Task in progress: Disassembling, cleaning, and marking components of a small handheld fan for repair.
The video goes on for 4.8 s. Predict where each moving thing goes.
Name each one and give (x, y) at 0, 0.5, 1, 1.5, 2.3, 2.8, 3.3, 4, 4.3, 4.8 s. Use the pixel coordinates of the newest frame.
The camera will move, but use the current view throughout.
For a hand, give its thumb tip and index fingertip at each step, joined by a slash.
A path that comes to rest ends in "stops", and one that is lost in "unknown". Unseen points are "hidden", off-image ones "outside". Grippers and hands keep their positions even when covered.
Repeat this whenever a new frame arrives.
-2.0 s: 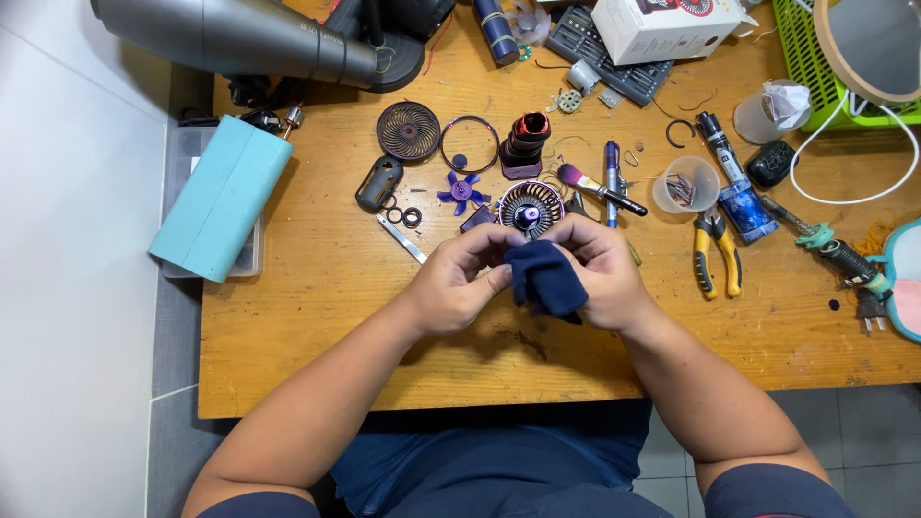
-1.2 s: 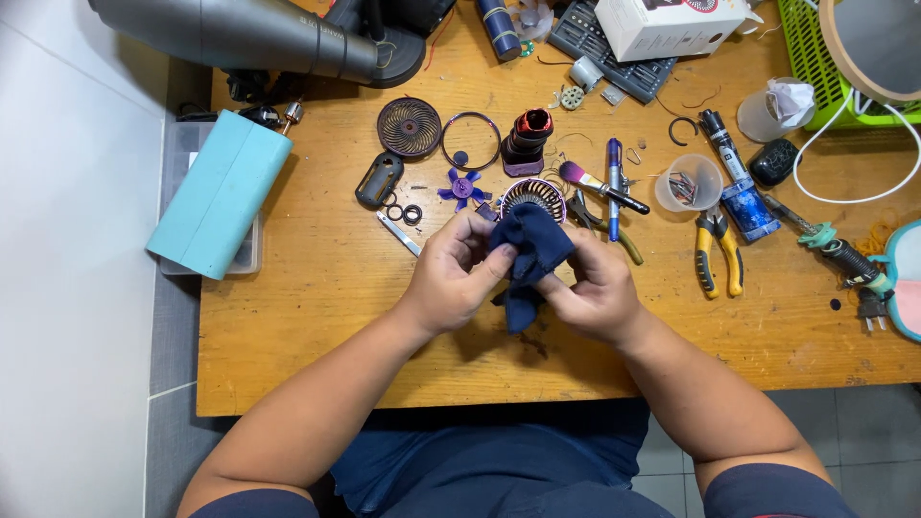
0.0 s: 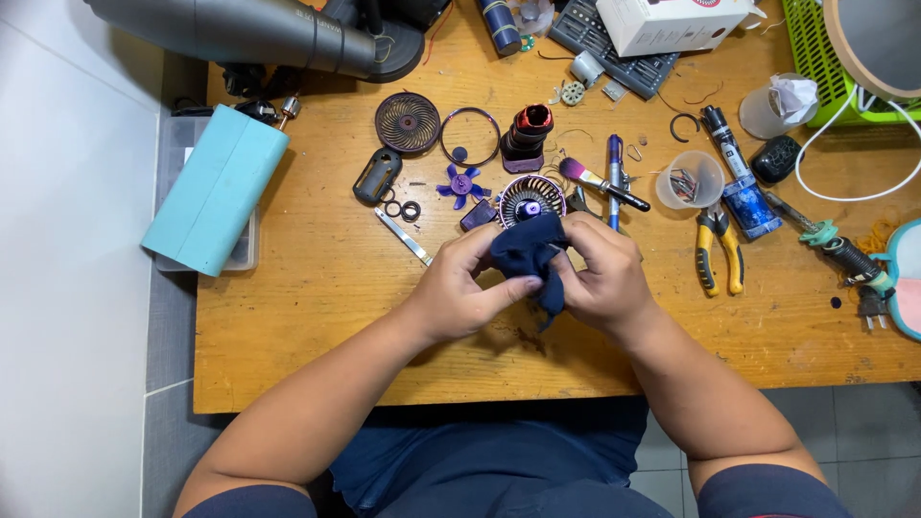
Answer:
navy blue cleaning cloth: (530, 255) (533, 268) (535, 275) (530, 282) (533, 270) (530, 285) (528, 287) (493, 292) (505, 304) (544, 295)
left hand: (539, 283)/(520, 267) (542, 295)/(519, 280) (536, 292)/(529, 276) (522, 289)/(521, 281) (521, 290)/(524, 264) (518, 282)/(528, 277) (516, 286)/(520, 270) (486, 291)/(491, 261) (497, 291)/(521, 260) (502, 295)/(521, 255)
right hand: (550, 238)/(543, 241) (560, 249)/(553, 257) (555, 261)/(548, 259) (543, 259)/(540, 259) (560, 236)/(538, 240) (558, 250)/(551, 270) (560, 264)/(560, 282) (523, 281)/(517, 258) (535, 291)/(529, 253) (555, 250)/(562, 241)

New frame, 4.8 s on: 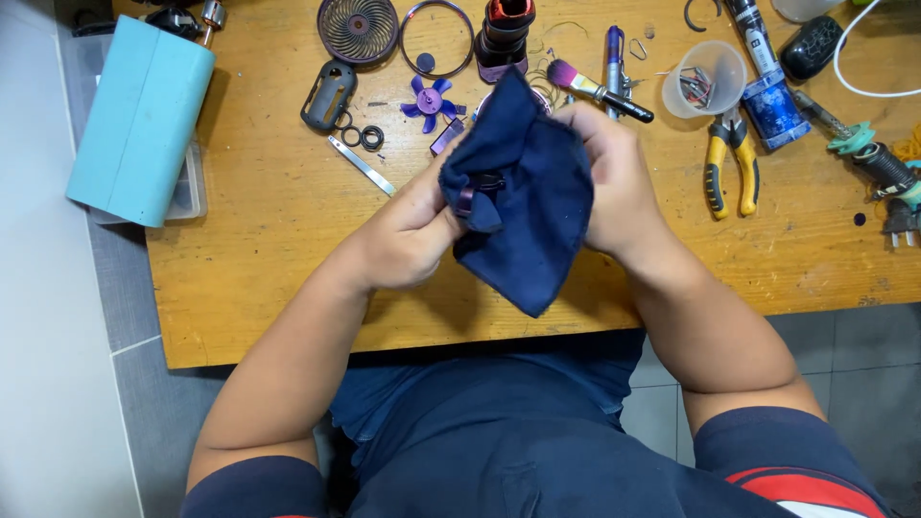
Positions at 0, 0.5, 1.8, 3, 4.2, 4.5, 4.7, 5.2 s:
navy blue cleaning cloth: (528, 194) (492, 238) (277, 231) stops
small dark purple fan housing piece: (475, 193) (508, 221) (532, 112) (505, 122) (465, 101) stops
silver and blue marker pen: (614, 82) (614, 82) hidden (642, 42) (593, 98) (631, 88) (617, 71) (595, 78)
dark blue marker cap: (614, 45) (614, 45) hidden (597, 30) (550, 130) (594, 150) hidden hidden
left hand: (476, 197)/(498, 147) (488, 249)/(497, 248) (444, 206)/(424, 133) (509, 163)/(488, 170) (474, 136)/(458, 151) (473, 131)/(467, 146) stops
right hand: (540, 140)/(549, 128) (528, 255)/(520, 201) (564, 112)/(567, 145) (682, 48)/(691, 39) (613, 74)/(620, 54) (637, 65)/(620, 25) (617, 70)/(591, 30) (575, 92)/(575, 65)

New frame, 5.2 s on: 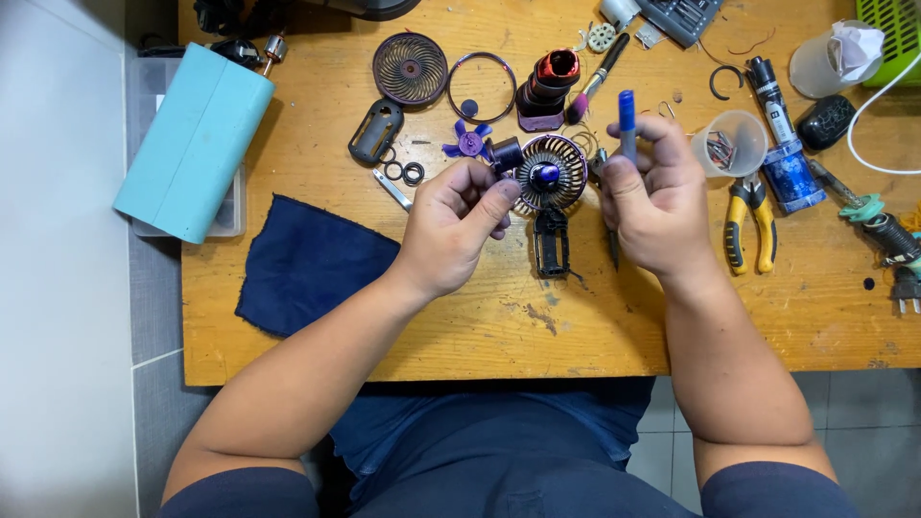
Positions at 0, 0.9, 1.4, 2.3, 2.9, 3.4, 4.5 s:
small dark purple fan housing piece: (505, 154) (542, 212) (550, 215) (522, 211) (531, 220) (527, 223) (522, 219)
silver and blue marker pen: (627, 145) (621, 170) (603, 181) (672, 197) (658, 269) (654, 264) (636, 277)
left hand: (511, 186)/(505, 198) (546, 244)/(543, 231) (542, 264)/(515, 230) (517, 234)/(520, 185) (523, 241)/(528, 194) (524, 241)/(529, 195) (516, 240)/(523, 194)
right hand: (609, 157)/(610, 133) (588, 221)/(622, 189) (570, 227)/(598, 193) (675, 224)/(668, 183) (628, 271)/(628, 243) (622, 267)/(622, 242) (608, 281)/(606, 252)

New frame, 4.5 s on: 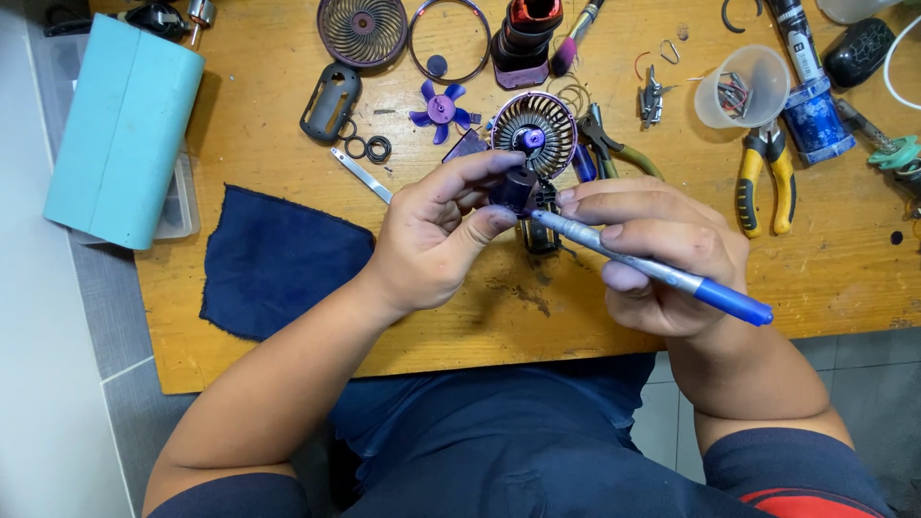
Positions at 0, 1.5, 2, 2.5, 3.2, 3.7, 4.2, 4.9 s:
silver and blue marker pen: (648, 266) (640, 267) (630, 271) (636, 268) (655, 259) (653, 267) (649, 273) (632, 281)
left hand: (509, 215)/(516, 159) (505, 214)/(489, 177) stops
right hand: (614, 271)/(612, 236) (608, 270)/(610, 237) (601, 272)/(600, 242) (606, 271)/(609, 239) (617, 263)/(621, 235) (609, 271)/(618, 243) (607, 279)/(613, 250) (598, 291)/(602, 258)

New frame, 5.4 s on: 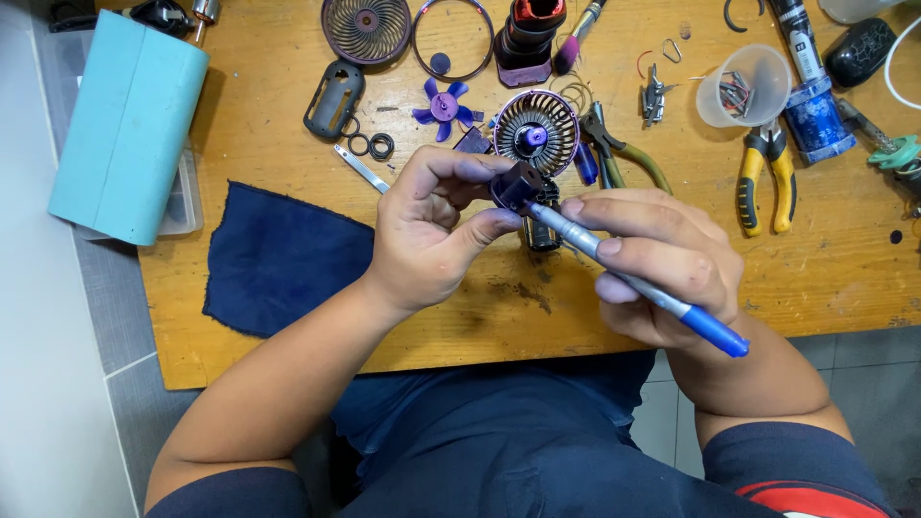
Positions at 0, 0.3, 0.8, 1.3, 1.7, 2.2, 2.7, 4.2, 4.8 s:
small dark purple fan housing piece: (517, 187) (515, 186) (514, 182) (516, 186) (527, 230) (534, 219) (533, 209) stops
silver and blue marker pen: (635, 278) (639, 274) (653, 275) (691, 252) (590, 192) (609, 199) (705, 238) (667, 262) (681, 254)
left hand: (510, 220)/(480, 176) (508, 221)/(478, 175) (507, 216)/(476, 172) (499, 200)/(505, 158) (507, 217)/(508, 196) (524, 246)/(519, 189) (520, 231)/(525, 180) (509, 229)/(517, 182) (509, 229)/(514, 179)
right hand: (601, 286)/(603, 253) (606, 284)/(611, 253) (612, 282)/(618, 252) (677, 260)/(677, 224) (541, 265)/(576, 208) (550, 261)/(597, 201) (641, 245)/(650, 214) (613, 264)/(609, 232) (619, 261)/(612, 231)

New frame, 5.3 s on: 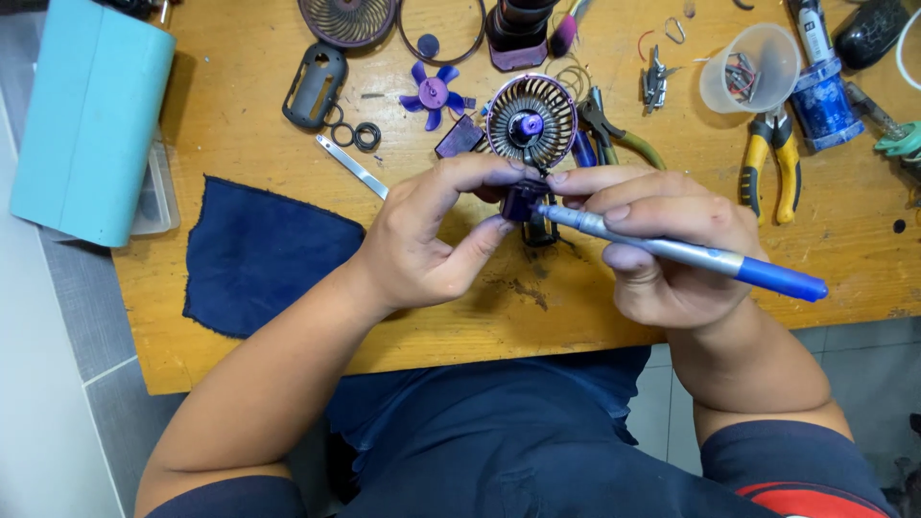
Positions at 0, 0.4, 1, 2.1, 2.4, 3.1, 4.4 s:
silver and blue marker pen: (679, 252) (663, 254) (675, 240) (670, 233) (670, 233) (683, 239) (680, 245)
right hand: (614, 259)/(608, 225) (606, 259)/(600, 226) (613, 251)/(609, 219) (615, 241)/(605, 210) (613, 242)/(608, 210) (619, 247)/(611, 214) (617, 252)/(610, 219)

